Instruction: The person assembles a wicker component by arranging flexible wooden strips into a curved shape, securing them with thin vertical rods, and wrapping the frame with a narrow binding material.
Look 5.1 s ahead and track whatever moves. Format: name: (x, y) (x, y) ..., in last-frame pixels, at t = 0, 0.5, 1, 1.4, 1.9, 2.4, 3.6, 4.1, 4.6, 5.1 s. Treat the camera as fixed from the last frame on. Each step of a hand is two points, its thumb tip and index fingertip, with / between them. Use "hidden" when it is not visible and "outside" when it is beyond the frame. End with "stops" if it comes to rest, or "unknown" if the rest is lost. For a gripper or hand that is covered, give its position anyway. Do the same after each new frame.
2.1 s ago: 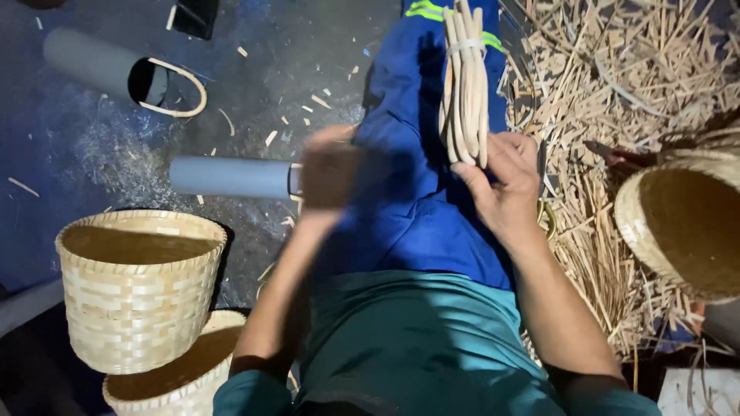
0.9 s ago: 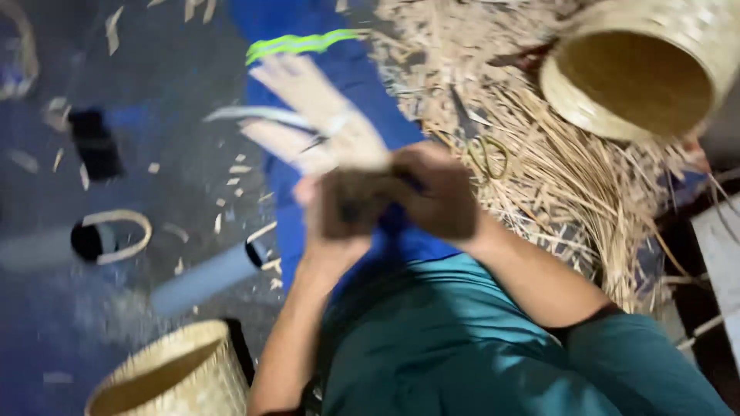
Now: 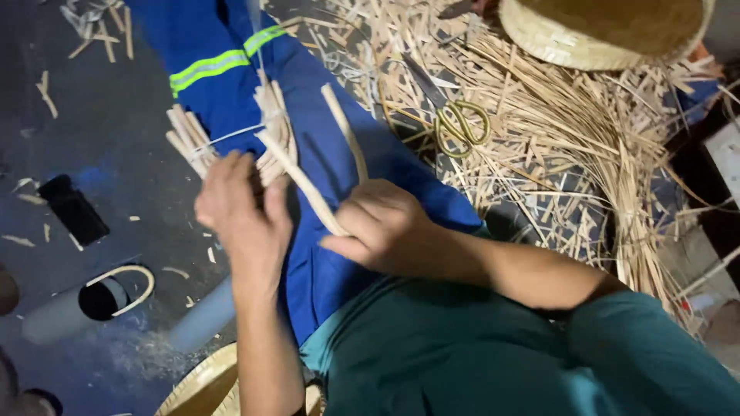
tied bundle of U-shaped rattan rods: (231, 159) (247, 169) stops
single U-shaped rattan rod: (345, 220) (298, 276) (310, 297) (322, 236) (100, 350) (282, 243) (297, 224) (277, 247) (314, 247) (347, 220)
narrow tan binding strip: hidden hidden hidden (299, 180) outside (251, 172) (351, 174) (367, 169) (384, 163) (382, 202)
left hand: (276, 182)/(246, 157) (222, 235)/(248, 225) (308, 234)/(328, 223) (304, 191)/(325, 186) outside/(6, 352) (276, 184)/(289, 196) (283, 187)/(266, 153) (284, 205)/(282, 197) (326, 234)/(322, 217) (363, 225)/(352, 203)
right hand: (326, 244)/(344, 233) (409, 100)/(416, 98) (420, 86)/(407, 90) (395, 186)/(378, 171) (476, 92)/(474, 55) (336, 211)/(290, 121) (374, 242)/(365, 233) (427, 162)/(462, 166) (409, 178)/(390, 161) (421, 197)/(396, 187)

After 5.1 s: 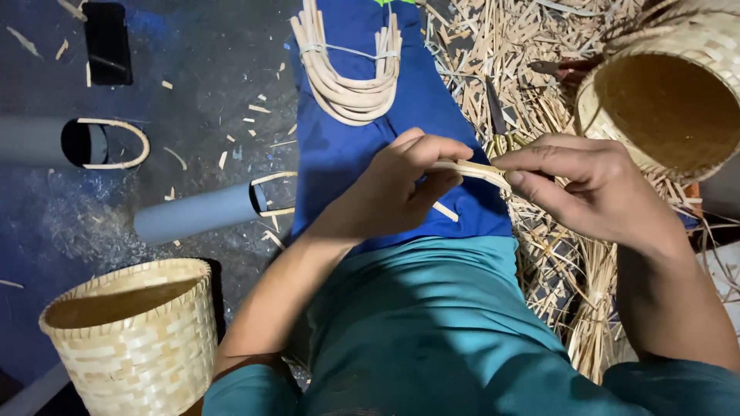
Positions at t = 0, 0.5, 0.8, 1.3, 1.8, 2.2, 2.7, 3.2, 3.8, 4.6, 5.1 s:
single U-shaped rattan rod: (439, 173) (442, 175) (447, 175) (423, 147) (409, 146) (408, 148) (403, 147) (408, 154) (411, 145) (412, 148) (412, 153)
narrow tan binding strip: (486, 169) (489, 169) (492, 171) (505, 168) (443, 162) (434, 187) (453, 189) (462, 137) (462, 109) (463, 158) (427, 146)
left hand: (460, 181)/(464, 156) (466, 182)/(469, 167) (466, 183)/(471, 166) (439, 148)/(433, 131) (424, 141)/(420, 129) (428, 143)/(424, 134) (422, 140)/(421, 132) (430, 150)/(423, 144) (425, 142)/(428, 130) (421, 147)/(425, 146) (420, 151)/(427, 148)
right hand: (518, 179)/(499, 162) (522, 182)/(494, 167) (518, 180)/(488, 165) (524, 170)/(513, 167) (450, 175)/(442, 171) (436, 187)/(433, 199) (458, 186)/(444, 163) (435, 136)/(439, 121) (431, 107)/(436, 109) (551, 112)/(551, 104) (428, 176)/(422, 167)

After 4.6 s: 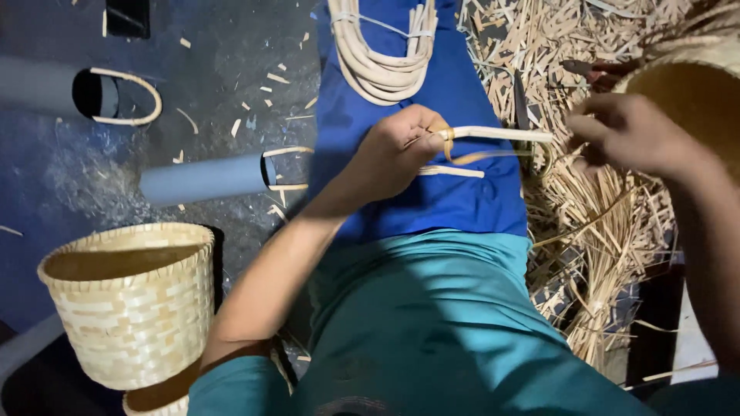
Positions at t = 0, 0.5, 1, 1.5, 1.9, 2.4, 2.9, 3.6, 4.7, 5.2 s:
single U-shaped rattan rod: (430, 141) (430, 146) (453, 143) (468, 159) (461, 162) (433, 132) (435, 135) (436, 139) (462, 150) (454, 143)
narrow tan binding strip: (480, 156) (448, 140) (506, 129) (505, 143) (493, 149) (513, 118) (447, 153) (447, 141) (540, 141) (512, 99)
left hand: (441, 141)/(444, 140) (439, 145)/(445, 143) (464, 150)/(466, 139) (464, 163)/(461, 155) (462, 164)/(477, 149) (430, 131)/(437, 123) (437, 128)/(447, 125) (438, 134)/(447, 128) (447, 162)/(459, 153) (442, 146)/(454, 135)
right hand: (576, 116)/(576, 107) (446, 172)/(442, 162) (487, 113)/(487, 116) (479, 130)/(477, 137) (468, 139)/(463, 147) (574, 138)/(565, 132) (478, 179)/(461, 150) (451, 166)/(447, 162) (466, 122)/(465, 128) (470, 131)/(464, 148)

